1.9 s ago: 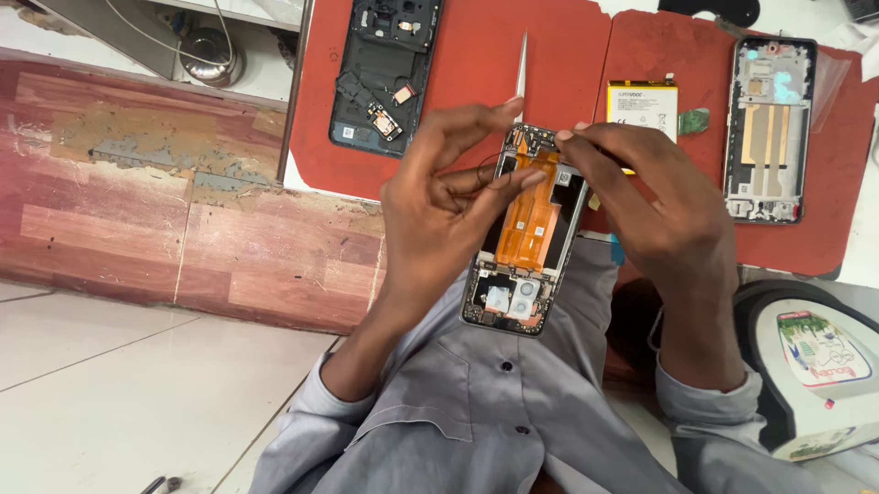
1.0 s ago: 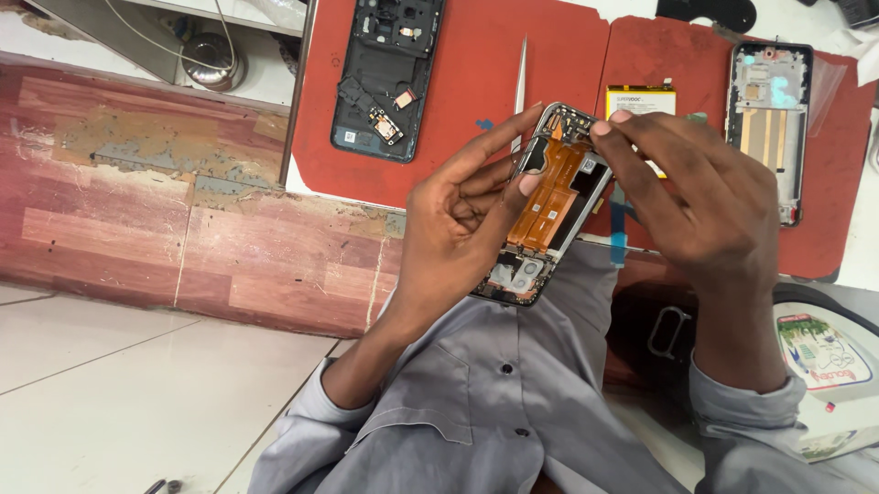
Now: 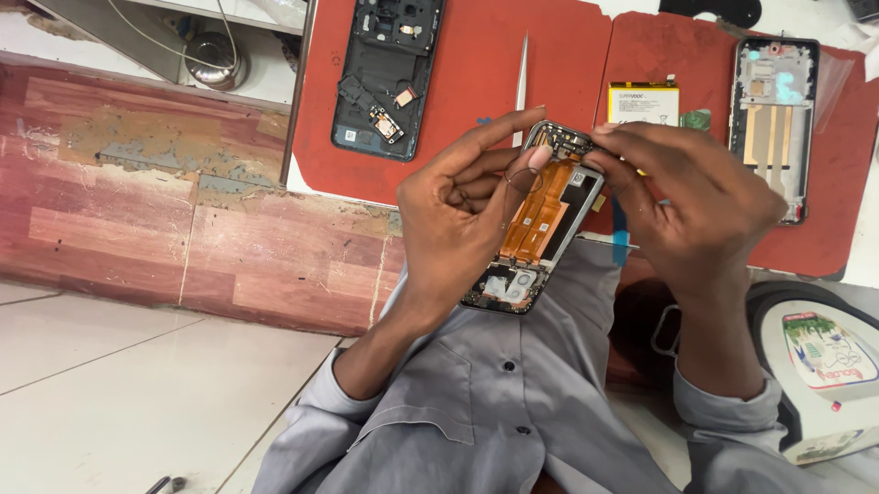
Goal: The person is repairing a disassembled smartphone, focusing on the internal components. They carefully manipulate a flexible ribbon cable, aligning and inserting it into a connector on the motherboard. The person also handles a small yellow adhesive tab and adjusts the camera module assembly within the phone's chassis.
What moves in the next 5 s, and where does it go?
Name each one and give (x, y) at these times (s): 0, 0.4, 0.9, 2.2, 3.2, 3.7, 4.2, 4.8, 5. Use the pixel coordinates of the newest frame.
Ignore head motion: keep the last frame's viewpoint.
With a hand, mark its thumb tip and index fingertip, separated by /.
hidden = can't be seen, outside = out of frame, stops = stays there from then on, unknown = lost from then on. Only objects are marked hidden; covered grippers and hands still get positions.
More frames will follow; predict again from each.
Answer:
open smartphone chassis with orange ribbon cable: (536, 217) (536, 219) (541, 225) (532, 229) (524, 241) (521, 248) (527, 242) (541, 238) (541, 239)
left hand: (540, 161)/(535, 109) (536, 159)/(531, 110) (525, 165)/(531, 112) (498, 163)/(502, 162) (532, 173)/(526, 169) (534, 178)/(522, 182) (536, 181)/(535, 161) (545, 197)/(539, 157) (545, 197)/(537, 156)
right hand: (592, 154)/(613, 129) (589, 149)/(605, 129) (598, 157)/(609, 125) (594, 165)/(601, 144) (591, 182)/(601, 159) (575, 183)/(568, 157) (586, 179)/(577, 152) (596, 214)/(610, 158) (577, 199)/(595, 154)

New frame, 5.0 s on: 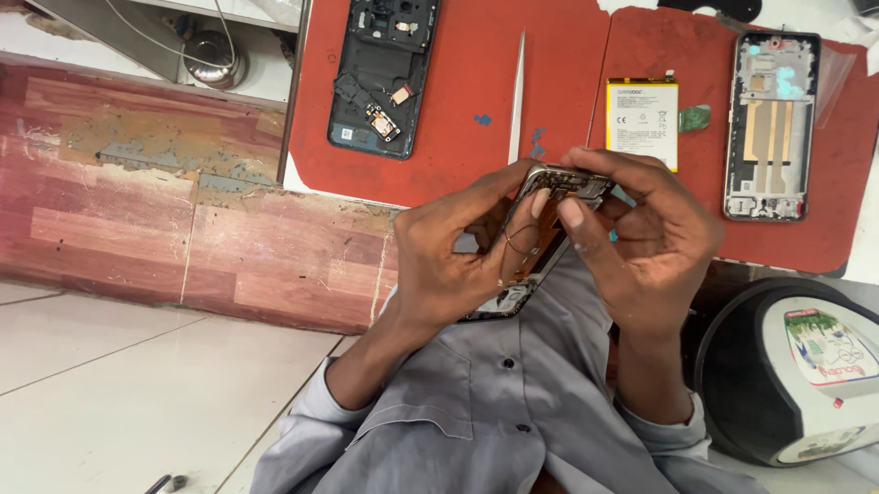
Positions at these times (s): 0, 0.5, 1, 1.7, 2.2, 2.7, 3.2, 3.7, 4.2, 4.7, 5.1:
open smartphone chassis with orange ribbon cable: (537, 243) (536, 245) (542, 237) (548, 243) (547, 248) (551, 244) (557, 248) (555, 254) (553, 249) (561, 236) (575, 233)
left hand: (541, 201)/(533, 160) (540, 199)/(532, 161) (545, 205)/(531, 170) (545, 213)/(531, 180) (540, 210)/(527, 172) (546, 211)/(537, 174) (547, 227)/(536, 189) (545, 220)/(533, 186) (554, 211)/(542, 149) (524, 221)/(532, 193) (535, 283)/(535, 260)
right hand: (573, 203)/(592, 158) (562, 199)/(575, 168) (562, 202)/(573, 172) (565, 209)/(574, 184) (581, 201)/(577, 173) (580, 200)/(581, 172) (586, 215)/(590, 195) (578, 209)/(583, 193) (591, 185)/(596, 159) (610, 176)/(615, 155) (629, 172)/(643, 153)

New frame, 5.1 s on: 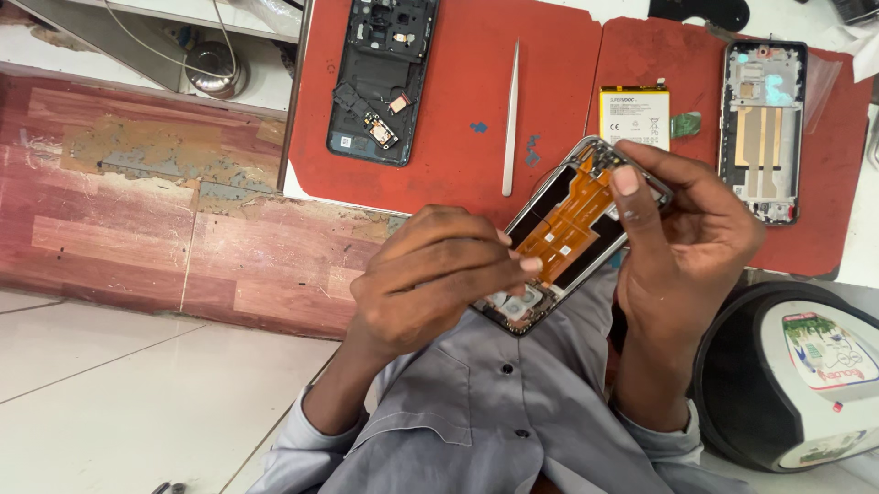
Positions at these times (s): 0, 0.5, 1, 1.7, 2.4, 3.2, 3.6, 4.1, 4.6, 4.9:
open smartphone chassis with orange ribbon cable: (567, 235) (585, 226) (589, 224) (591, 230) (587, 227) (594, 228) (592, 225) (594, 232) stops
left hand: (528, 284)/(528, 261) (450, 226)/(452, 209) (571, 187)/(560, 155) (566, 193)/(570, 163) (569, 177)/(575, 156) (576, 176)/(573, 160) (581, 181)/(566, 168) (580, 184)/(564, 172) (563, 201)/(562, 180) (550, 220)/(566, 170)
right hand: (620, 173)/(633, 155) (653, 168)/(674, 145) (650, 182)/(675, 162) (649, 190)/(676, 173) (648, 194)/(671, 176) (652, 177)/(676, 162) (641, 182)/(672, 162) (639, 184)/(672, 163) (633, 188)/(667, 168) (638, 193)/(670, 173)

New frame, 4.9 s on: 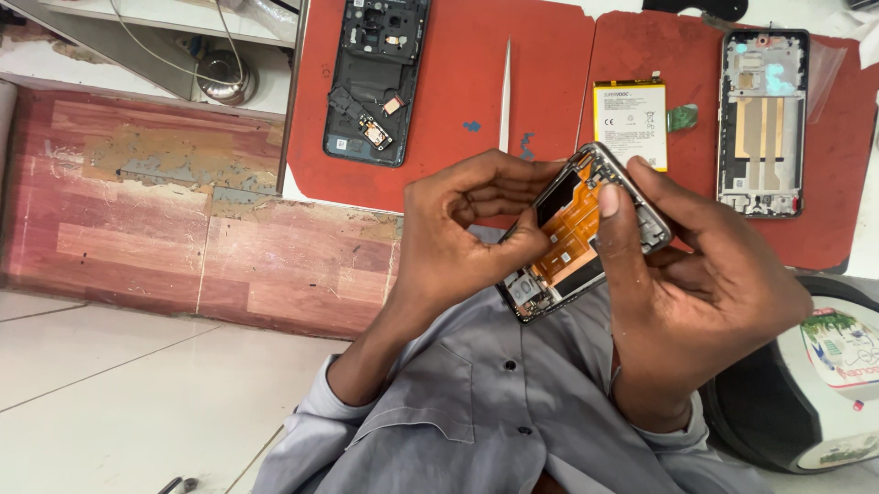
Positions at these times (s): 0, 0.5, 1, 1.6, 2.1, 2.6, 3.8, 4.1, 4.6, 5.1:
open smartphone chassis with orange ribbon cable: (578, 235) (598, 221) (591, 226) (584, 230) (589, 225) (586, 229) (586, 235) stops
left hand: (538, 219)/(553, 169) (538, 193)/(546, 163) (567, 180)/(574, 145) (544, 212)/(560, 164) (564, 176)/(571, 151) (572, 185)/(562, 162) (569, 183)/(584, 167) (568, 188)/(582, 173) stops
right hand: (621, 190)/(653, 170) (652, 178)/(684, 166) (638, 181)/(675, 164) (632, 183)/(664, 172) (639, 191)/(669, 175) (627, 188)/(659, 171) (645, 195)/(673, 194) (641, 199)/(671, 194) (637, 205)/(667, 197) (636, 202)/(662, 201)

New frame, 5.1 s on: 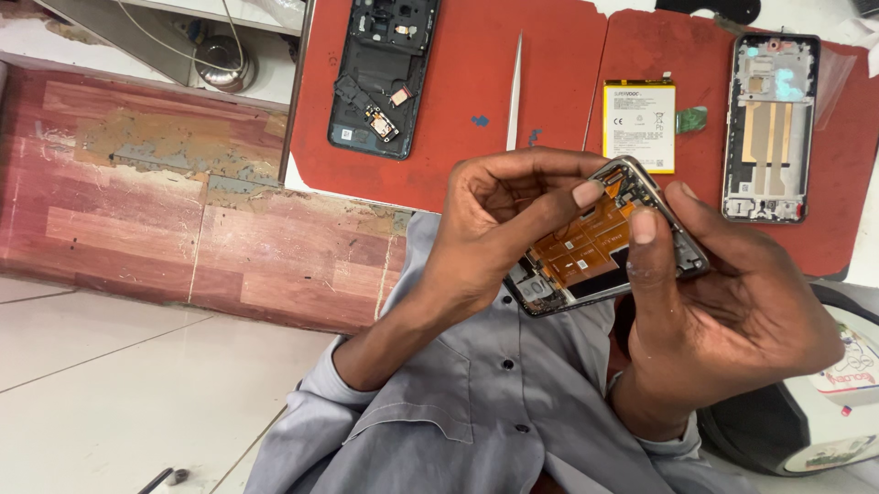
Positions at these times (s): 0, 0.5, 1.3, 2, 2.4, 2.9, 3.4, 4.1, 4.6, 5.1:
open smartphone chassis with orange ribbon cable: (599, 240) (610, 236) (602, 241) (607, 236) (615, 230) (643, 240) (601, 196) (449, 202) (481, 222) (491, 223)
left hand: (583, 195)/(598, 179) (582, 188)/(607, 160) (581, 200)/(585, 157) (553, 207)/(584, 163) (570, 209)/(569, 179) (517, 255)/(512, 245) (512, 352)/(457, 140) (394, 173)/(476, 133) (401, 235)/(463, 102) (431, 215)/(486, 111)
right hand: (656, 208)/(682, 207) (674, 198)/(704, 196) (658, 204)/(683, 204) (665, 202)/(692, 195) (678, 200)/(706, 201) (740, 189)/(759, 177) (722, 186)/(751, 150) (540, 229)/(534, 202) (535, 237)/(540, 218) (519, 262)/(531, 232)

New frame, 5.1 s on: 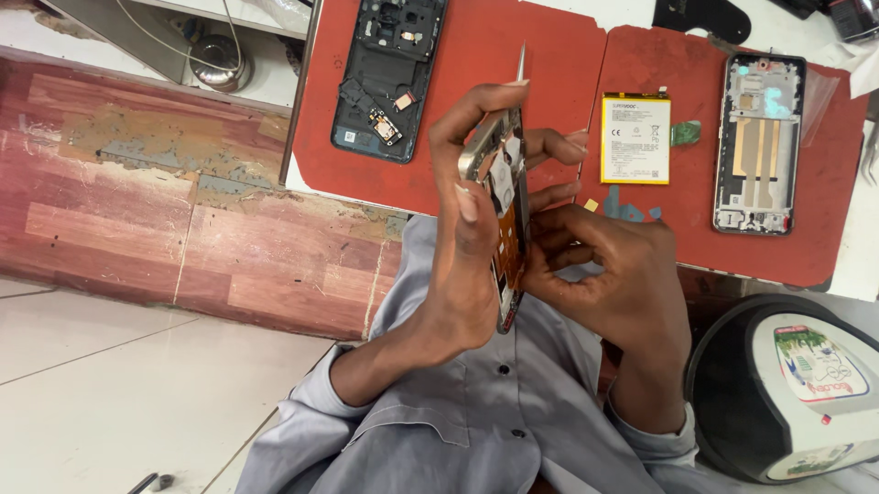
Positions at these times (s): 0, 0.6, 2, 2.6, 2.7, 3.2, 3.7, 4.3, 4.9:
open smartphone chassis with orange ribbon cable: (501, 220) (514, 220) (516, 251) (524, 263) (527, 266) (531, 257) (547, 253) (543, 233) (540, 230)
left hand: (456, 208)/(503, 108) (488, 211)/(518, 118) (475, 249)/(525, 145) (482, 265)/(532, 172) (486, 268)/(534, 178) (521, 225)/(519, 196) (569, 220)/(557, 196) (556, 201)/(560, 180) (567, 193)/(557, 175)
right hand: (523, 259)/(536, 230) (519, 254)/(530, 232) (545, 225)/(613, 189) (553, 225)/(623, 182) (555, 231)/(628, 179) (563, 224)/(634, 187) (549, 211)/(638, 148) (563, 197)/(642, 149) (560, 197)/(641, 154)

